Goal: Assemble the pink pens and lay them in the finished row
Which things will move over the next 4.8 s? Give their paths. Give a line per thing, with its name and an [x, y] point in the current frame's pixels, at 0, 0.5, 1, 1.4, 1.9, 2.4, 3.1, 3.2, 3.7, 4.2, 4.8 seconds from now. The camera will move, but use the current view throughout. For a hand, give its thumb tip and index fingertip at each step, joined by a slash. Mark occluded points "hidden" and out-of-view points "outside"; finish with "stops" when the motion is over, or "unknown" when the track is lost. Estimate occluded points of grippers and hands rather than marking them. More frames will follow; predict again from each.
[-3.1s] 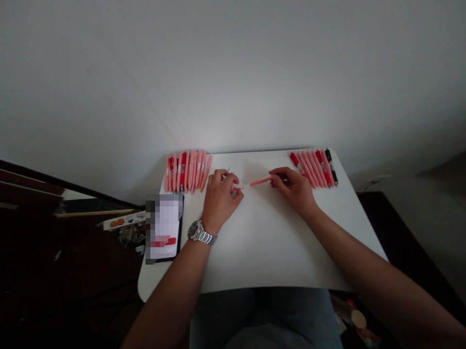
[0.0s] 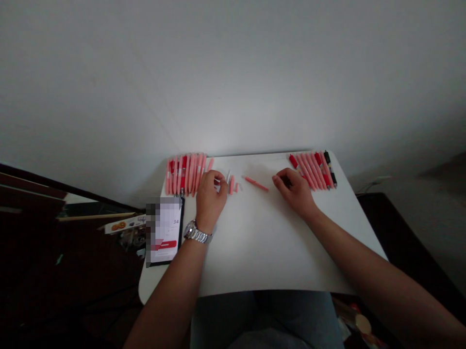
left hand: [222, 181]/[224, 179] [222, 181]/[224, 180] [223, 181]/[225, 179] [228, 182]/[230, 179] [238, 183]/[238, 179] [245, 186]/[245, 184] [248, 190]/[247, 181] [245, 188]/[244, 179] [241, 190]/[242, 183] stops
right hand: [274, 177]/[278, 183] [274, 178]/[278, 183] [267, 184]/[267, 182] [263, 188]/[262, 184] [265, 187]/[265, 185] [261, 190]/[262, 189] stops

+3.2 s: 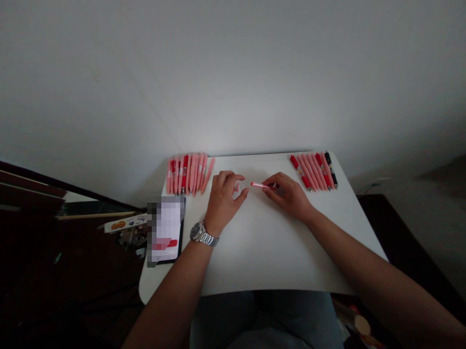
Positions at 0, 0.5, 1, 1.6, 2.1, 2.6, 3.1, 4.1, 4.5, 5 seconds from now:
small pink pen plunger: [239, 188] [239, 188] [240, 187] [241, 187] [239, 179] [245, 182] [249, 185] [237, 180] hidden hidden
left hand: [246, 189]/[246, 179] [243, 190]/[244, 183] [243, 190]/[244, 184] [243, 189]/[244, 185] [240, 181]/[239, 177] [247, 184]/[245, 182] [250, 187]/[250, 185] [237, 180]/[238, 178] [234, 181]/[234, 176] [240, 188]/[239, 186]

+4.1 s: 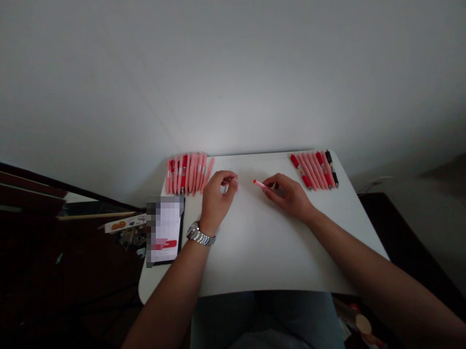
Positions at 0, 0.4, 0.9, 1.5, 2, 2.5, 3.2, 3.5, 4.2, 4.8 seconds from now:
pink tapered pen grip: hidden [236, 185] hidden hidden [238, 186] [245, 188] [263, 194] stops
small pink pen plunger: [236, 179] hidden hidden hidden hidden [239, 178] [243, 180] [246, 183] [248, 185] hidden
left hand: [235, 180]/[237, 178] [233, 181]/[233, 176] [239, 188]/[238, 185] [240, 187]/[239, 185] [238, 180]/[237, 181] [239, 179]/[238, 177] [244, 182]/[244, 178] [247, 185]/[246, 183] stops

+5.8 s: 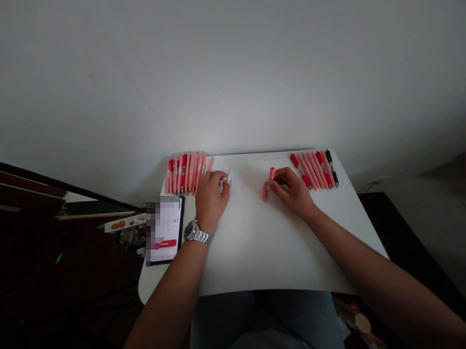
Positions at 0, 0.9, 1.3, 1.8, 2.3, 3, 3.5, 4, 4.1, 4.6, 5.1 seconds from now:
pink pen barrel: [271, 176] [271, 178] [270, 178] [272, 175] [272, 175] [275, 173] [273, 175] [269, 178] [270, 177] [264, 183] [264, 185]
pink tapered pen grip: [265, 192] [265, 192] [257, 190] stops
left hand: [225, 182]/[228, 178] [224, 185]/[224, 186] [223, 185]/[224, 187] [222, 184]/[223, 186] [230, 178]/[229, 179] [230, 175]/[228, 176] [233, 176]/[229, 173] [233, 176]/[227, 175] [235, 176]/[228, 176] [233, 176]/[225, 174] [239, 179]/[231, 176]
right hand: [269, 183]/[273, 180] [268, 182]/[273, 180] [266, 185]/[271, 181] [268, 182]/[276, 167] [270, 180]/[274, 170] [274, 179]/[284, 166] [272, 181]/[277, 168] [269, 185]/[270, 172] [269, 184]/[270, 173] [268, 188]/[264, 182] [267, 189]/[260, 186]

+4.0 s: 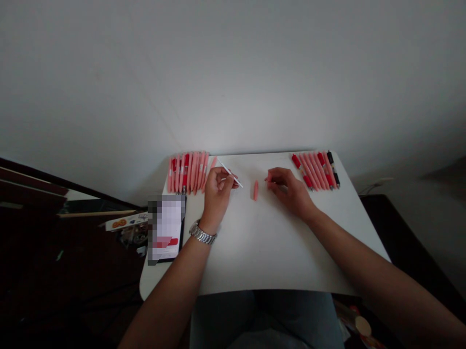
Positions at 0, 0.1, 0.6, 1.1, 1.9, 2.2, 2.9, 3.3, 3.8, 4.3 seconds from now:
white ink refill: [232, 174] [232, 175] [228, 172] [236, 175] [244, 179] [245, 179] [237, 174] stops
left hand: [235, 175]/[229, 174] [236, 176]/[230, 176] [235, 176]/[227, 174] [241, 179]/[233, 176] [242, 179]/[241, 177] [241, 178]/[242, 178] [233, 174]/[234, 174] stops
right hand: [270, 185]/[272, 173] [271, 185]/[271, 173] [269, 188]/[266, 183] [268, 189]/[261, 186] [267, 190]/[260, 187] [267, 189]/[260, 186] [268, 186]/[264, 179] [272, 182]/[273, 176] [273, 181]/[276, 174] [270, 183]/[273, 177]

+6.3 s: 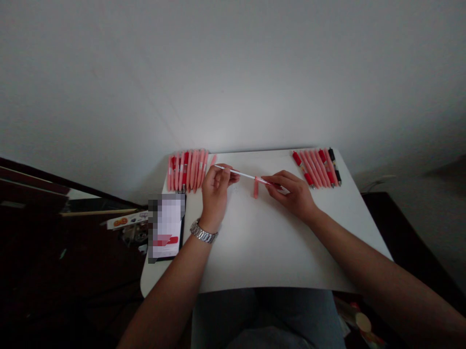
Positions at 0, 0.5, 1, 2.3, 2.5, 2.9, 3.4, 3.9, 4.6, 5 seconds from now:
white ink refill: [236, 172] [254, 181] [254, 181] [262, 172] [262, 172] [261, 173] [260, 174] [259, 176] [256, 178] [255, 179]
left hand: [229, 171]/[231, 171] [250, 179]/[252, 179] [250, 180]/[253, 179] [230, 177]/[232, 171] [231, 180]/[234, 173] [232, 182]/[233, 181] [233, 179]/[234, 179] [237, 174]/[232, 176] [232, 171]/[230, 170] [234, 172]/[231, 170]

